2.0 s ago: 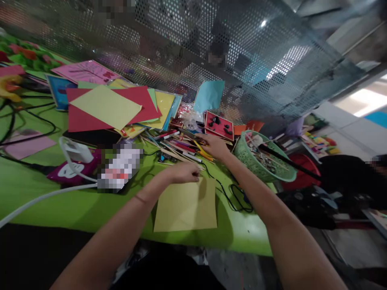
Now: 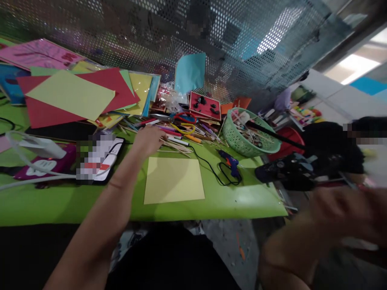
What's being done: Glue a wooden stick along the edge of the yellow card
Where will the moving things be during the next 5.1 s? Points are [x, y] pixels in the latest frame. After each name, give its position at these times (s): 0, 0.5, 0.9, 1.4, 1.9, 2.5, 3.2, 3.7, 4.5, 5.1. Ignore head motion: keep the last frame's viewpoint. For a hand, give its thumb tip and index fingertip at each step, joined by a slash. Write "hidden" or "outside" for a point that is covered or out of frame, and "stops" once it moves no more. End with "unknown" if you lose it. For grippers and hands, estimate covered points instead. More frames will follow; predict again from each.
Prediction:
thin wooden stick: hidden [180, 147] [180, 154] [169, 161] [175, 159] [178, 158] [177, 159] [172, 157] [173, 156] [175, 156]
left hand: [162, 140]/[165, 140] [167, 138]/[168, 142] [169, 150]/[172, 149] [151, 174]/[155, 166] [158, 176]/[161, 162] [158, 176]/[164, 159] [159, 176]/[161, 162] [155, 174]/[155, 161] [153, 167]/[156, 160] [157, 165]/[157, 160]
right hand: [365, 211]/[313, 192] [192, 151]/[188, 146] [191, 156]/[187, 158] [187, 161]/[181, 162] [191, 158]/[186, 157] [196, 159]/[194, 161] stops

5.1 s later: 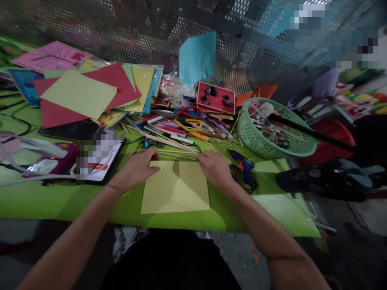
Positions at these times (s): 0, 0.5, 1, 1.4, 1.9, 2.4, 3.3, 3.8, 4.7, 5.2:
blue hot glue gun: [244, 164] [244, 164] [250, 162] [255, 160] [264, 169] [268, 165] [183, 163] [177, 162] [180, 162] [181, 162]
left hand: [157, 167]/[157, 160] [167, 163]/[166, 159] [164, 173]/[168, 162] [159, 192]/[166, 177] [162, 176]/[164, 162] [162, 198]/[165, 179] [165, 198]/[167, 180] stops
right hand: [200, 159]/[196, 160] [258, 157]/[257, 158] unknown

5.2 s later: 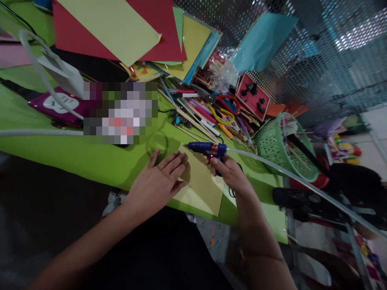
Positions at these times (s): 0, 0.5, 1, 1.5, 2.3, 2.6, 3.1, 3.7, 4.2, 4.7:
right hand: [208, 158]/[208, 165] [208, 158]/[207, 164] [208, 158]/[206, 163] [209, 158]/[207, 163] [211, 159]/[210, 165] [211, 159]/[211, 166] [211, 159]/[211, 165] [214, 161]/[215, 169] stops

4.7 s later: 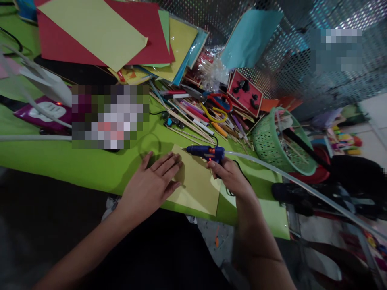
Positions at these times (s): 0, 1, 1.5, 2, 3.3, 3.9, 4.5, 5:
blue hot glue gun: [208, 152] [211, 153] [212, 154] stops
right hand: [206, 161]/[208, 168] [209, 161]/[211, 168] [209, 162]/[212, 169] [210, 162]/[211, 169] [212, 163]/[214, 171] stops

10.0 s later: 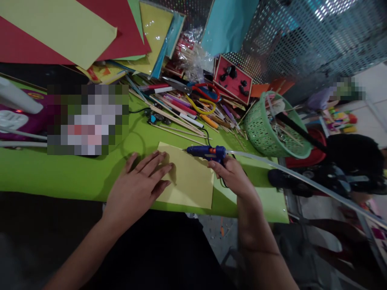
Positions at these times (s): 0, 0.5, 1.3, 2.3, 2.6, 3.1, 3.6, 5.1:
blue hot glue gun: [209, 153] [211, 154] [214, 155] [219, 157] [217, 157] [218, 157] stops
right hand: [207, 161]/[206, 165] [209, 162]/[207, 164] [211, 162]/[207, 162] [217, 164]/[215, 169] [215, 164]/[212, 166] [216, 165]/[214, 167] stops

